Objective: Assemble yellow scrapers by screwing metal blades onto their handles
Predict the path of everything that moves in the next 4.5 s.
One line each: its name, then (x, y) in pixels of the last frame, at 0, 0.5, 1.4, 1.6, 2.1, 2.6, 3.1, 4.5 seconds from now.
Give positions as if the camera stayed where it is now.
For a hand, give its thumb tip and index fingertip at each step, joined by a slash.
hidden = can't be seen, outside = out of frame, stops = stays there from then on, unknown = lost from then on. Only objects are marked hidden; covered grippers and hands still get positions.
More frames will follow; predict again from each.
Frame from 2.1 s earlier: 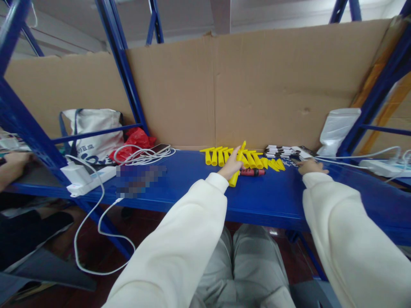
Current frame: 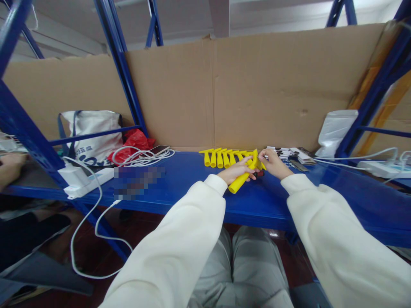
yellow scraper: (246, 173) (247, 173) (239, 169) stops
red and black screwdriver: (258, 174) (258, 174) (252, 173) (252, 174) (255, 165) (277, 154) (277, 150) (277, 150)
left hand: (254, 173)/(254, 156) (255, 174)/(254, 156) (248, 165)/(241, 152) (247, 165)/(238, 152) stops
right hand: (258, 157)/(260, 159) (258, 156)/(260, 158) (252, 175)/(256, 176) (253, 177)/(257, 176) (259, 158)/(267, 162) (291, 138)/(294, 148) (297, 136)/(296, 146) (296, 138)/(297, 145)

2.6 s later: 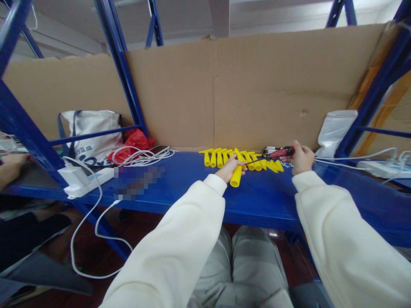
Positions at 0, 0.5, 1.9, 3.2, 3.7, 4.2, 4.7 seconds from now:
red and black screwdriver: (277, 154) (277, 150) (277, 150) (274, 148) (274, 147) (273, 149) (273, 145)

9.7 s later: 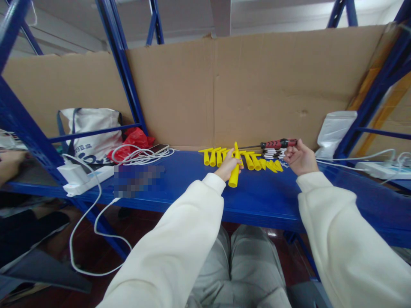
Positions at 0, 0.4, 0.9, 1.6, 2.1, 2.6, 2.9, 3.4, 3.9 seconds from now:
red and black screwdriver: (273, 145) (274, 145) (273, 145) (273, 146) (273, 147) (274, 147) (272, 145) (273, 145) (280, 151)
right hand: (296, 133)/(290, 144) (295, 133)/(293, 146) (294, 133)/(292, 144) (295, 133)/(291, 144) (292, 135)/(292, 146) (292, 135)/(291, 145) (290, 136)/(291, 145) (292, 134)/(293, 147) (296, 137)/(301, 149)

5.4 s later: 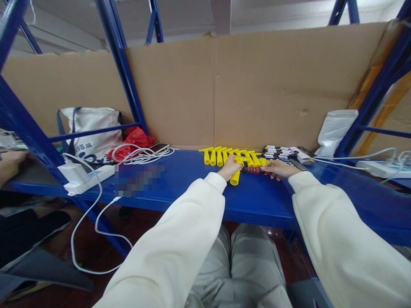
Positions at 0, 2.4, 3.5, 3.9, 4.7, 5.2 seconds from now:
yellow scraper: (236, 172) (238, 172) (237, 170) (238, 167) (214, 154) (225, 155)
black and white packaging card: (304, 156) hidden (273, 139) (261, 146) (254, 156) (252, 156)
left hand: (243, 167)/(238, 154) (241, 164)/(239, 156) (238, 165)/(238, 163) (237, 158)/(236, 158) (212, 150)/(213, 149) (227, 150)/(229, 149)

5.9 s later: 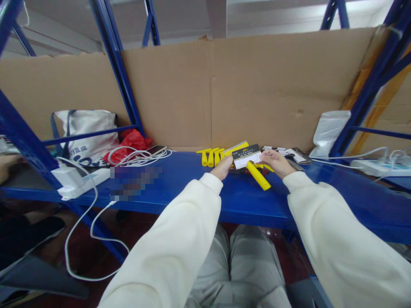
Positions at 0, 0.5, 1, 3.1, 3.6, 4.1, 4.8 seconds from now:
yellow scraper: (250, 168) (260, 173) (258, 173) (368, 175) (373, 180) (377, 182) (377, 182)
black and white packaging card: (247, 157) (248, 155) (243, 158) (344, 168) (346, 168) (342, 169) (342, 169)
left hand: (240, 154)/(242, 155) (238, 145)/(242, 152) (234, 156)/(233, 153) (233, 157)/(233, 153) (234, 159)/(234, 156) (236, 166)/(240, 164) (240, 167)/(239, 158)
right hand: (256, 157)/(263, 157) (257, 155)/(264, 155) (253, 158)/(261, 156) (347, 171)/(340, 176) (345, 177)/(343, 175) (346, 166)/(341, 168) (259, 147)/(256, 148)

